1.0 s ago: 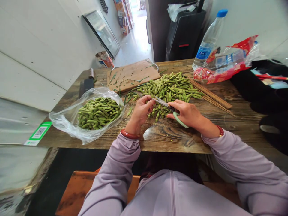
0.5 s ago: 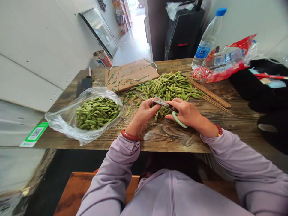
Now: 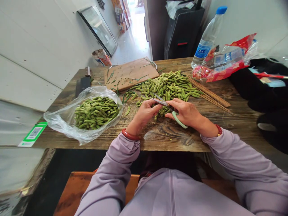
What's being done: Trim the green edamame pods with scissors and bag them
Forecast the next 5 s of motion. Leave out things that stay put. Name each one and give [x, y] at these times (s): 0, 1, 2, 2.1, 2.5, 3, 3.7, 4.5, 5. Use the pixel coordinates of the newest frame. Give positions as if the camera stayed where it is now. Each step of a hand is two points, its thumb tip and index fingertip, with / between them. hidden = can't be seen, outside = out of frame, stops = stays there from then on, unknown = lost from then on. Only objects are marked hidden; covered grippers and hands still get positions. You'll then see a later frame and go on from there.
green edamame pod: [153, 106] [151, 105] [143, 105] [142, 106] hidden hidden hidden hidden hidden
left hand: [165, 106]/[165, 106] [159, 102]/[156, 101] [148, 93]/[146, 99] [148, 95]/[144, 98] [154, 108]/[152, 110] [153, 110]/[154, 109] [155, 106]/[156, 107] [158, 104]/[154, 104] [164, 107]/[164, 105]

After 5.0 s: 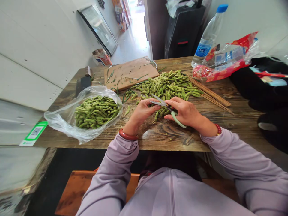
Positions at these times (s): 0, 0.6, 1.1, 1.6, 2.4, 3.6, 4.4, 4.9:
scissors with pale green handles: [168, 107] [169, 107] [170, 103] [170, 105] [170, 103] [176, 96] [191, 86] [191, 88]
loose pile of green edamame pods: [169, 86] [169, 86] [169, 86] [169, 86] [169, 86] [169, 86] [169, 86] [166, 93]
left hand: [164, 107]/[164, 105] [162, 106]/[162, 106] [156, 101]/[154, 100] [161, 104]/[159, 103] [156, 100]/[154, 99] [138, 124]/[139, 124] [170, 126]/[171, 120] [174, 112]/[179, 108]
right hand: [166, 116]/[164, 104] [166, 115]/[165, 106] [167, 112]/[166, 101] [165, 115]/[164, 101] [166, 111]/[167, 103] [171, 103]/[172, 94] [183, 86]/[183, 83] [184, 87]/[184, 83]

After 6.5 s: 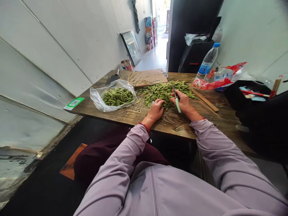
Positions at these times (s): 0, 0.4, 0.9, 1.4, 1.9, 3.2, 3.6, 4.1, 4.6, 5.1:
scissors with pale green handles: [176, 97] [182, 92] [183, 93] [179, 94] [179, 93] [172, 97] [172, 97] [173, 97] [175, 97] [173, 101]
green edamame pod: hidden hidden hidden [170, 97] [159, 91] [167, 99] [166, 100] [166, 103] [166, 100] [159, 100]
left hand: [162, 108]/[166, 103] [162, 97]/[163, 97] [167, 96]/[168, 98] [168, 100]/[171, 100] [162, 89]/[160, 91] [167, 103]/[169, 104] [169, 103]/[169, 106] [168, 100]/[169, 105] [167, 100]/[167, 100] [162, 95]/[160, 97]
right hand: [171, 98]/[171, 91] [176, 93]/[179, 87] [175, 95]/[179, 88] [172, 96]/[175, 90] [173, 96]/[175, 90] [168, 100]/[167, 95] [166, 100]/[166, 97] [169, 101]/[168, 96] [169, 100]/[169, 93] [169, 107]/[169, 99]

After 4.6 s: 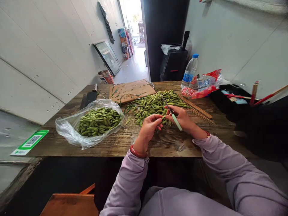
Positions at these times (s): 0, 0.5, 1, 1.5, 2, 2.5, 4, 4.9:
scissors with pale green handles: [171, 113] [169, 117] [166, 120] [167, 121] [166, 121] [168, 116] [167, 119] [169, 116]
green edamame pod: [162, 118] [154, 119] [157, 119] [156, 119] [156, 120] [154, 116] [155, 118] [153, 115]
left hand: [164, 119]/[163, 118] [157, 114]/[154, 114] [161, 117]/[161, 118] [160, 118]/[161, 120] [162, 119]/[163, 120] [157, 115]/[154, 116] [161, 116]/[160, 117] [155, 116]/[156, 113]
right hand: [165, 117]/[164, 109] [165, 124]/[164, 114] [163, 127]/[162, 117] [165, 127]/[163, 119] [165, 129]/[162, 119] [165, 124]/[164, 115] [165, 128]/[162, 117] [166, 122]/[165, 115]

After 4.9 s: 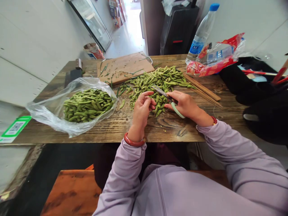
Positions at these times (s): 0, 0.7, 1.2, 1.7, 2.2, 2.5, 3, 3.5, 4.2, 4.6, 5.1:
green edamame pod: hidden [156, 98] [154, 97] [152, 97] [154, 99] [154, 98] [153, 99] [154, 96] [154, 98] [154, 98] [148, 100]
left hand: [152, 98]/[154, 95] [159, 100]/[158, 99] [160, 98]/[157, 96] [160, 96]/[158, 95] [163, 99]/[161, 98] [161, 98]/[163, 98] [161, 99]/[162, 99] [159, 97]/[158, 98] [161, 97]/[156, 96] [161, 98]/[157, 98] [152, 96]/[153, 95]

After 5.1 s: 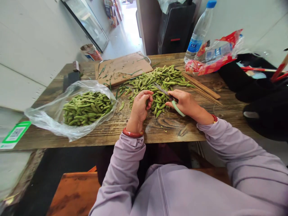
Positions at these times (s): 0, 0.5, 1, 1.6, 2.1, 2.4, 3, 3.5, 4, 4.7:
scissors with pale green handles: [170, 97] [168, 98] [168, 99] [168, 98] [167, 97] [166, 99] stops
green edamame pod: hidden hidden [155, 100] [150, 94] [149, 93] [150, 95] [151, 99] [151, 100] [151, 96] [156, 99]
left hand: [152, 97]/[152, 95] [159, 102]/[159, 102] [156, 103]/[157, 103] [154, 94]/[153, 95] [153, 93]/[150, 93] [156, 95]/[152, 95] [159, 99]/[160, 98] [159, 99]/[159, 99] [155, 94]/[151, 95] [161, 99]/[160, 97]
right hand: [166, 104]/[166, 96] [165, 105]/[165, 97] [166, 105]/[165, 97] [165, 104]/[164, 96] [165, 106]/[163, 97] [163, 108]/[162, 97] [163, 109]/[161, 99] [164, 109]/[162, 101] [164, 107]/[162, 96] [162, 110]/[161, 97]

